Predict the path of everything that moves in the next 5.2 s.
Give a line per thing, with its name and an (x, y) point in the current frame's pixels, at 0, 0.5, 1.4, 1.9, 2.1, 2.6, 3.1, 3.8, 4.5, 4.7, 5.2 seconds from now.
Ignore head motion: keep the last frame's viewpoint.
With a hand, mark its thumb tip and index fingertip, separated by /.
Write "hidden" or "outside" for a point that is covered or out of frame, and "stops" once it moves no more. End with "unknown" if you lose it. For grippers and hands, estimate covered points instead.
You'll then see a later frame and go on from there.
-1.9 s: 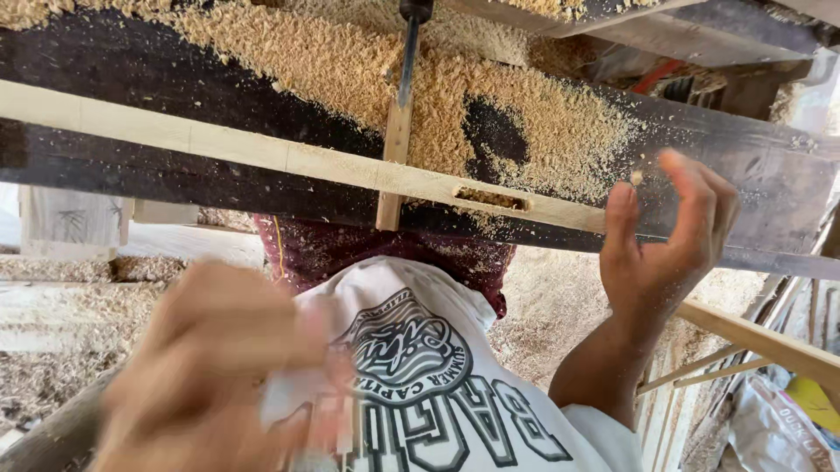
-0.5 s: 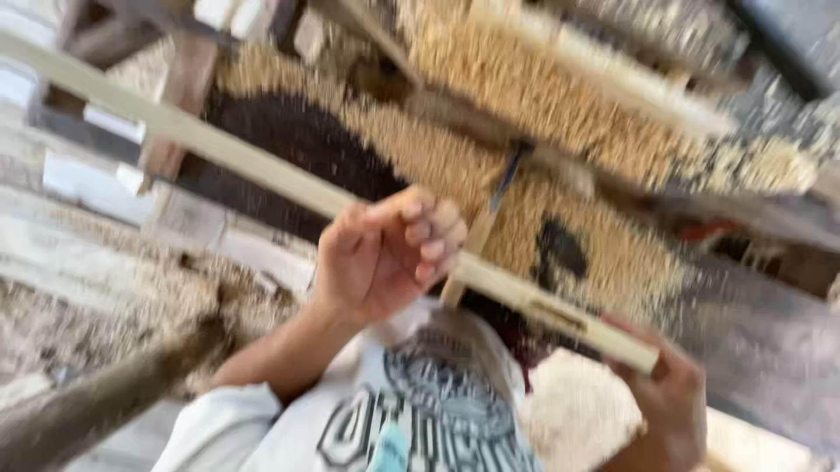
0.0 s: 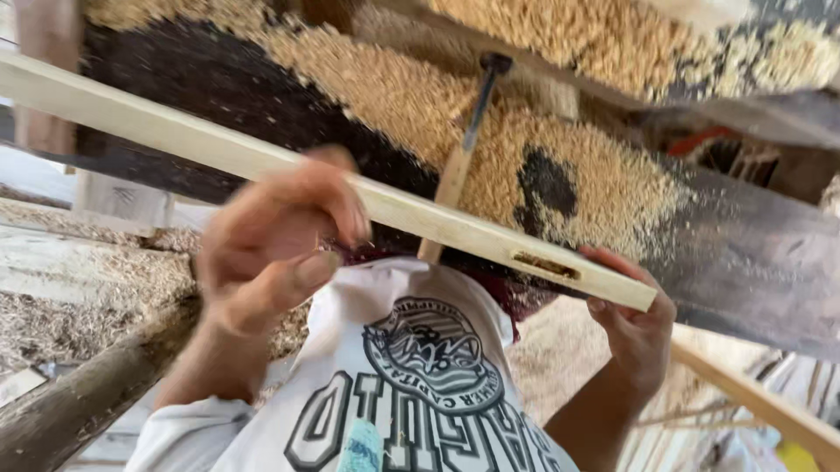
long pale wooden plank with a mortise slot: (354, 197) (384, 179) (391, 186) (388, 176) (387, 177) (386, 176) (388, 165) (387, 160) (396, 174) (398, 174) (398, 164)
left hand: (320, 257)/(340, 221) (355, 231)/(340, 134) (374, 260)/(368, 154) (376, 242)/(361, 154) (378, 239)/(361, 156) (379, 238)/(364, 157) (380, 239)/(365, 153) (374, 248)/(363, 145) (386, 235)/(374, 156) (388, 234)/(375, 157) (388, 229)/(374, 152)
right hand: (591, 294)/(602, 252) (628, 323)/(621, 293) (470, 300)/(539, 226) (471, 288)/(539, 214) (469, 287)/(539, 213) (470, 289)/(538, 214) (475, 279)/(541, 201) (476, 275)/(540, 199) (479, 278)/(543, 207) (478, 278)/(545, 209) (486, 271)/(549, 199)

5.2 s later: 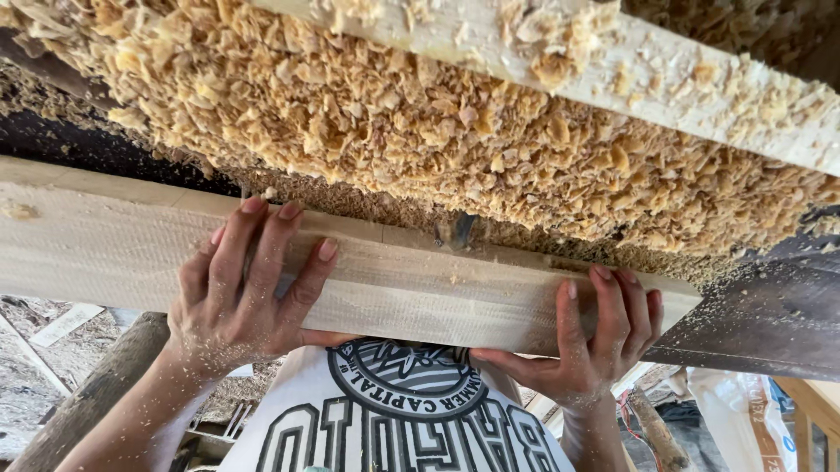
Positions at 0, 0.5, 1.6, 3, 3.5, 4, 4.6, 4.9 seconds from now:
long pale wooden plank with a mortise slot: (354, 278) (347, 284) (365, 284) (372, 293) (375, 286) (368, 293) (376, 293) (381, 290)
left hand: (353, 337)/(328, 232) (357, 345)/(329, 235) (365, 343)/(342, 242) (376, 346)/(356, 255) (380, 340)/(354, 245) (380, 359)/(354, 254) (386, 351)/(367, 256) (386, 346)/(367, 252)
right hand: (474, 353)/(562, 281) (476, 356)/(561, 284) (484, 359)/(570, 289) (485, 366)/(574, 295) (500, 358)/(584, 284) (498, 365)/(582, 301) (491, 369)/(580, 298) (501, 362)/(587, 291)

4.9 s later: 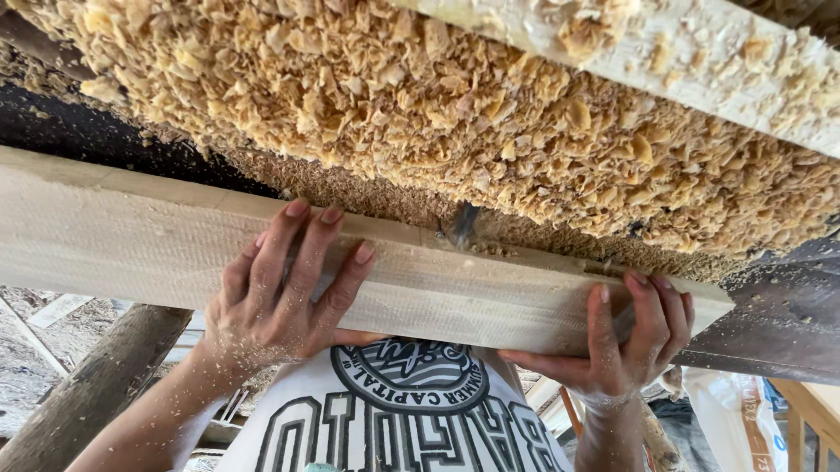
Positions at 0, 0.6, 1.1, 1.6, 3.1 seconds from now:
left hand: (385, 334)/(368, 239) (404, 349)/(367, 245) (396, 345)/(376, 252) (400, 341)/(379, 246) (362, 347)/(335, 244)
right hand: (500, 354)/(591, 285) (516, 347)/(607, 276) (510, 357)/(595, 292) (511, 355)/(601, 285) (521, 356)/(611, 294)

